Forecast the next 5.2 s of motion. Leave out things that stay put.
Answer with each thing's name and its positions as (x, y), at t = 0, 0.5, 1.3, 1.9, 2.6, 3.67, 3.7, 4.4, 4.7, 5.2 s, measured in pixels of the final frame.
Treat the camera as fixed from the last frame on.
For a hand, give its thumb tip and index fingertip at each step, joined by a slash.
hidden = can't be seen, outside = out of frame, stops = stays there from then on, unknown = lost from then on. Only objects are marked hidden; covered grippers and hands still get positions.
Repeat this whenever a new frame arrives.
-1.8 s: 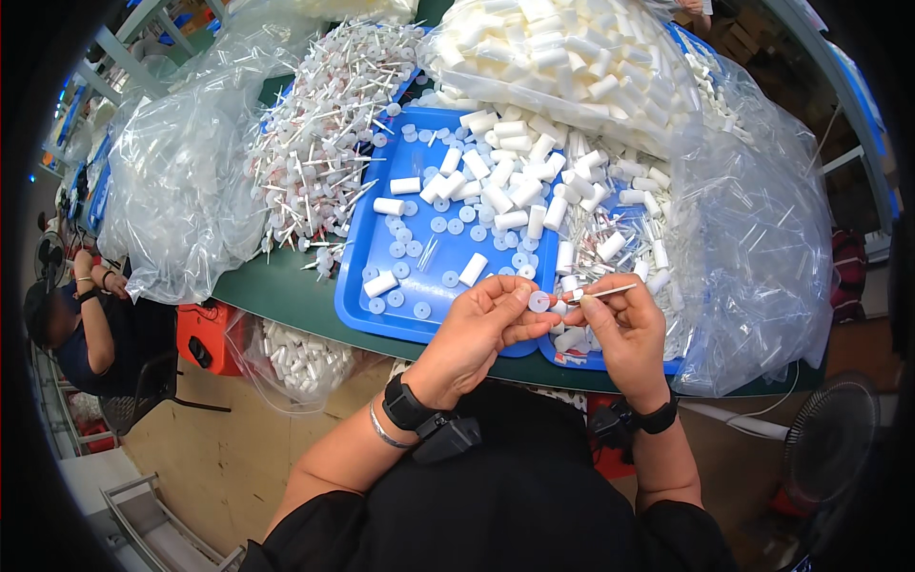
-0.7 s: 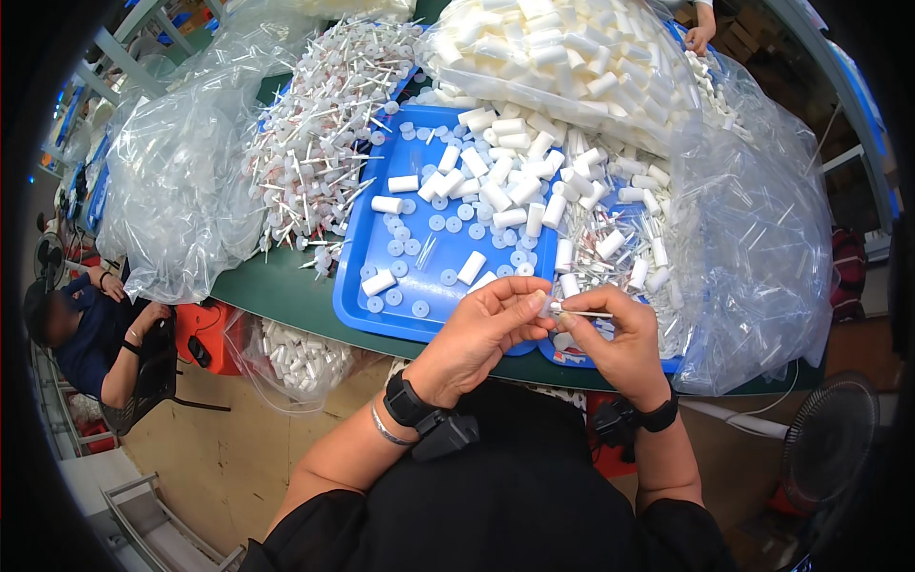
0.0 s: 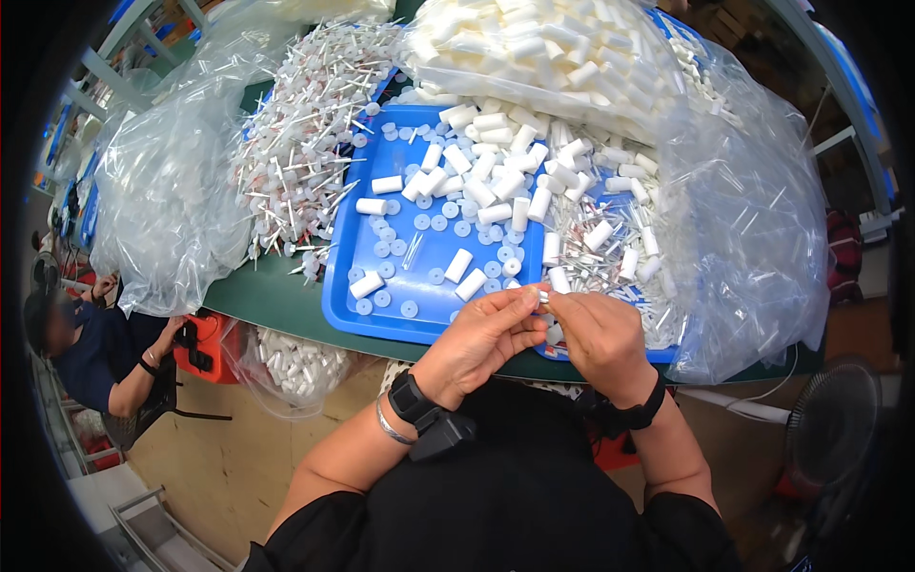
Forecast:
translucent round plastic cap: (539, 297) (512, 282) (519, 287) (532, 289) (543, 296) hidden hidden hidden hidden hidden
thin clear plastic sleeve: hidden hidden hidden (587, 318) (570, 306) hidden hidden hidden hidden hidden
translucent round plastic cap: hidden hidden hidden hidden hidden hidden hidden (466, 235) (518, 268) (534, 277)
white needle stem with red tip: hidden hidden hidden hidden hidden hidden hidden hidden (616, 230) (550, 280)
left hand: (527, 290)/(547, 291) (497, 267)/(521, 273) (504, 270)/(527, 279) (522, 278)/(541, 280) (536, 292)/(548, 281) (313, 133)/(338, 128) (340, 136)/(353, 130) (474, 243)/(468, 227) (511, 259)/(523, 257) (518, 266)/(537, 266)
right hand: (558, 314)/(552, 297) (644, 330)/(639, 326) (624, 325)/(623, 325) (601, 326)/(603, 320) (578, 318)/(581, 320) (600, 227)/(595, 224) (602, 228)/(596, 226) (619, 234)/(618, 231) (622, 225)/(619, 228) (567, 286)/(557, 275)

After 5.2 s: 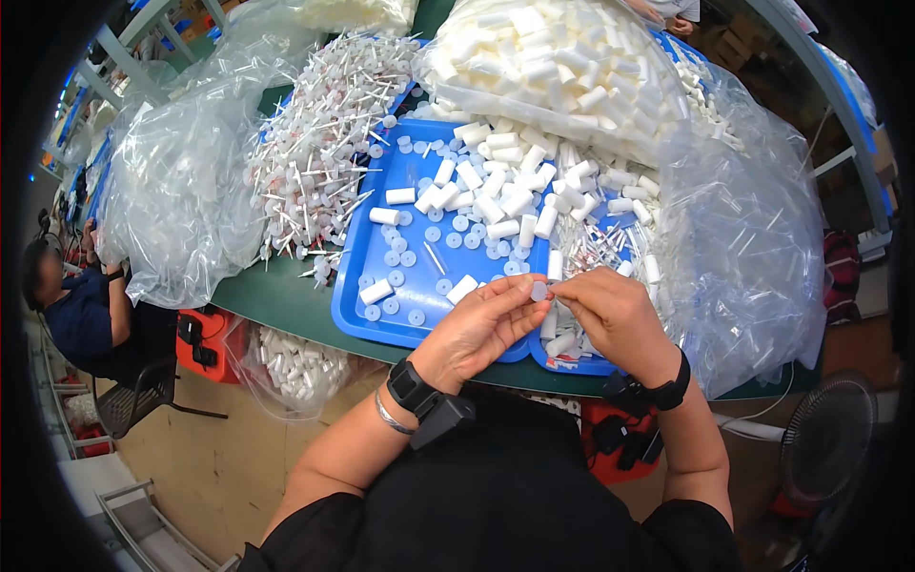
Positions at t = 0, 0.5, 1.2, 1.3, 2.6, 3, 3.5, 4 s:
translucent round plastic cap: (539, 292) (542, 290) (549, 297) (548, 297) (517, 285) (538, 297) stops
white needle stem with red tip: (555, 295) (555, 296) (556, 298) (555, 299) (538, 296) (559, 306) (559, 309) (553, 314)
thin clear plastic sleeve: hidden hidden hidden hidden hidden (588, 320) (577, 317) (557, 318)
left hand: (525, 280)/(542, 281) (531, 286)/(544, 286) (532, 294)/(549, 293) (533, 296)/(550, 296) (505, 277)/(518, 284) (527, 290)/(537, 289) (525, 294)/(536, 292) (527, 293)/(535, 283)
right hand: (570, 301)/(561, 289) (571, 308)/(554, 290) (566, 310)/(568, 306) (565, 311)/(568, 308) (597, 340)/(592, 334) (590, 331)/(594, 322) (588, 327)/(589, 316) (563, 326)/(560, 311)

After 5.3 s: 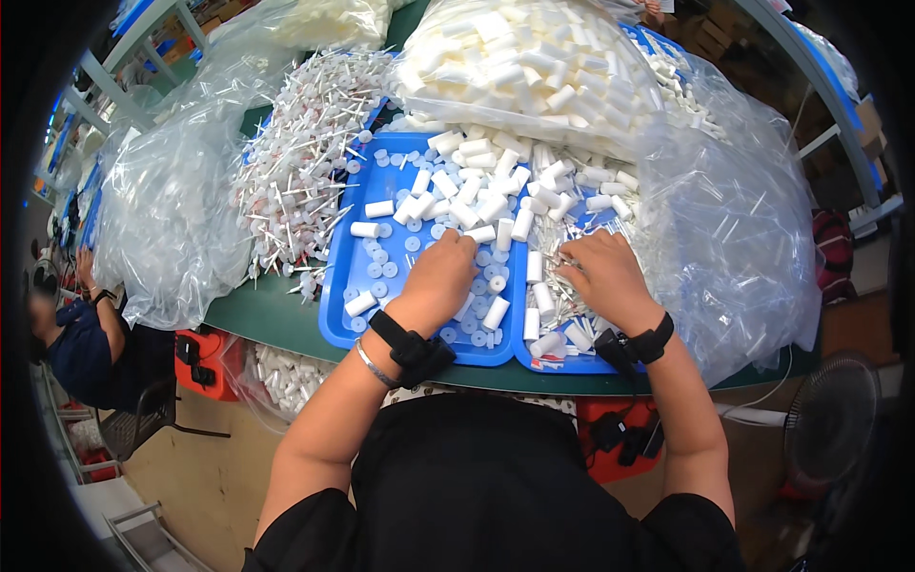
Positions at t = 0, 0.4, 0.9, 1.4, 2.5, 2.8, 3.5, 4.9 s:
translucent round plastic cap: hidden (481, 267) (509, 294) (530, 304) (529, 303) (492, 281) (502, 296) (541, 317)
white needle stem with red tip: hidden hidden (586, 243) (583, 280) (535, 304) (514, 296) (524, 309) (553, 323)
left hand: (473, 273)/(472, 257) (484, 274)/(477, 264) (495, 282)/(516, 282) (515, 291)/(538, 293) (515, 299)/(532, 302) (475, 274)/(493, 280) (490, 288)/(508, 293) (533, 315)/(545, 304)
right hand: (567, 266)/(571, 265) (554, 271)/(554, 266) (578, 254)/(578, 250) (579, 287)/(576, 276) (552, 324)/(540, 300) (598, 322)/(598, 310) (614, 341)/(608, 334) (565, 321)/(556, 338)

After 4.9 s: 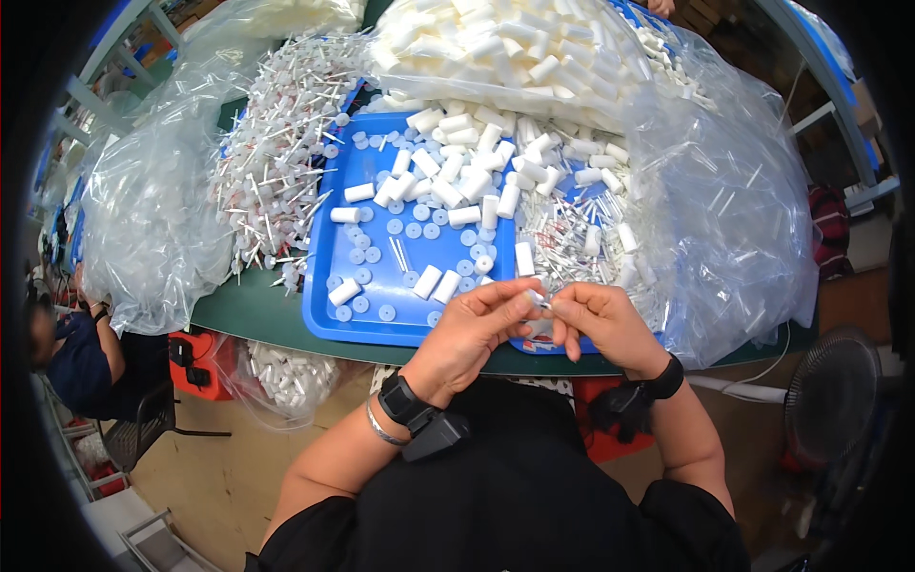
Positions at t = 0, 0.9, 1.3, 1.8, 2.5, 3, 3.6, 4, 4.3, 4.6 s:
translucent round plastic cap: hidden hidden (465, 249) (489, 267) (497, 273) (500, 276) (518, 281) (513, 273) (506, 277) (500, 276)
white needle stem with red tip: hidden hidden (565, 208) (586, 222) (534, 272) (540, 279) (527, 283) (532, 287) (524, 287) (517, 285)
left hand: (524, 296)/(536, 283) (467, 255)/(476, 233) (466, 263)/(465, 239) (479, 263)/(494, 253) (483, 265)/(504, 259) (486, 269)/(506, 261) (504, 280)/(524, 278) (493, 266)/(511, 267) (489, 267)/(510, 269) (485, 267)/(508, 270)
right hand: (558, 301)/(550, 319) (588, 217)/(579, 213) (587, 225)/(583, 224) (579, 225)/(584, 229) (553, 282)/(555, 274) (558, 288)/(559, 280) (531, 298)/(533, 289) (611, 221)/(612, 220) (625, 217)/(627, 216) (647, 268)/(645, 259)

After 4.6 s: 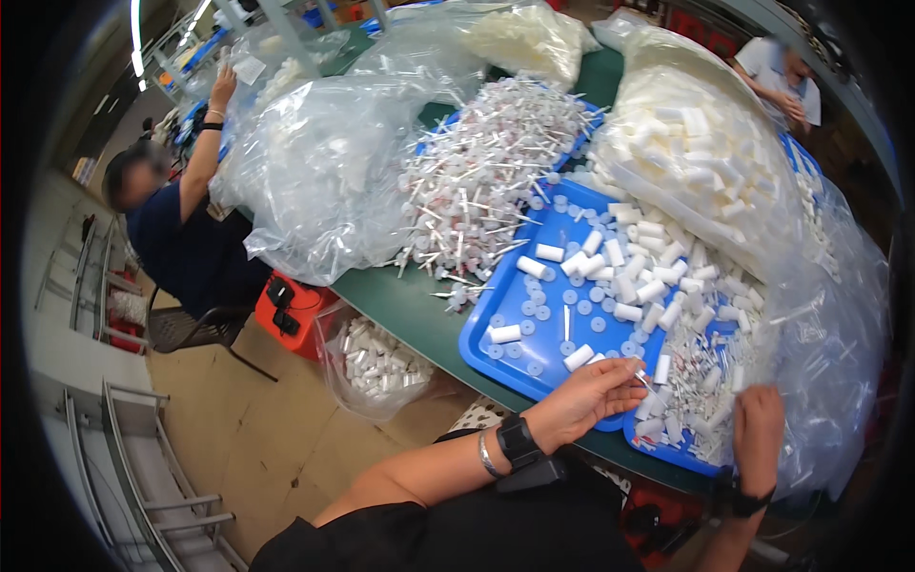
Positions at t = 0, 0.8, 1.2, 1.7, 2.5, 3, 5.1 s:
translucent round plastic cap: (638, 373) (642, 374) (648, 374) (644, 374) (655, 390) hidden hidden
white needle stem with red tip: (648, 386) (655, 392) (664, 393) (660, 391) (665, 400) hidden hidden
thin clear plastic sleeve: hidden hidden (686, 413) (678, 407) (668, 404) hidden hidden
left hand: (631, 362)/(644, 370) (633, 365)/(642, 370) (642, 367)/(653, 370) (639, 366)/(649, 368) (652, 390)/(662, 380) (612, 305)/(621, 299) (640, 373)/(651, 377)
right hand: (744, 406)/(746, 398) (731, 423)/(733, 420) (686, 422)/(692, 413) (680, 420)/(685, 411) (670, 412)/(670, 405) (671, 395)/(683, 371) (663, 399)/(668, 388)

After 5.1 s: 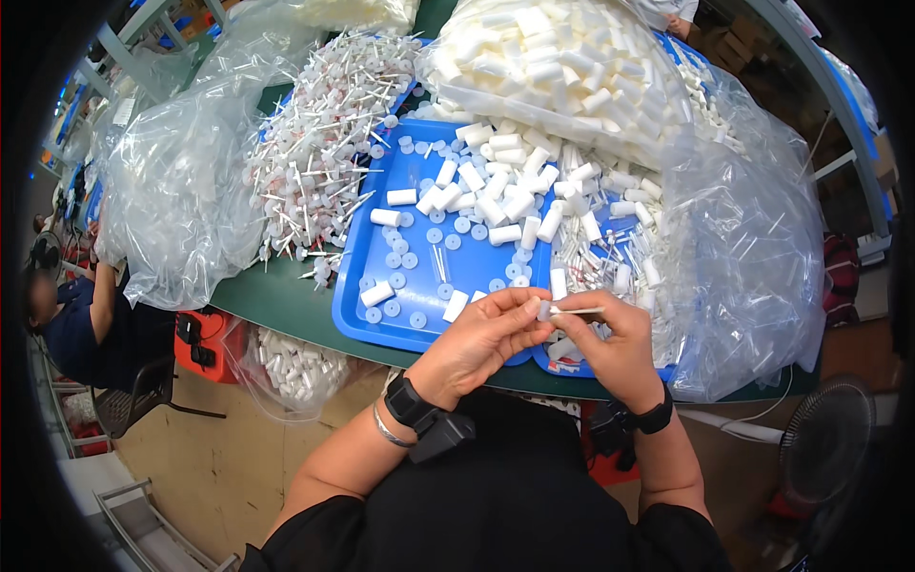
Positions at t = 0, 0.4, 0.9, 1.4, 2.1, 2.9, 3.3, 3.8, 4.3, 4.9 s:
translucent round plastic cap: (543, 310) (547, 311) (522, 293) (519, 294) (538, 302) (552, 322) hidden hidden hidden hidden
white needle stem with red tip: (576, 310) (557, 312) (546, 314) (544, 312) (564, 317) (564, 327) hidden hidden hidden hidden
thin clear plastic sleeve: hidden hidden hidden hidden (593, 330) (568, 329) hidden hidden hidden hidden
white needle stem with red tip: hidden hidden hidden hidden hidden hidden hidden (614, 239) (563, 292) (552, 310)
left hand: (528, 296)/(545, 296) (531, 305)/(549, 304) (504, 287)/(524, 291) (502, 279)/(525, 289) (529, 293)/(546, 295) (544, 324)/(557, 311) (339, 154)/(363, 145) (501, 299)/(505, 279) (511, 283)/(521, 284) (498, 278)/(531, 293)
right hand: (563, 317)/(565, 304) (562, 324)/(559, 320) (598, 328)/(599, 310) (646, 329)/(648, 333) (602, 340)/(606, 333) (580, 314)/(560, 344) (622, 240)/(623, 235) (622, 246)/(628, 248) (569, 310)/(578, 296) (561, 321)/(569, 313)

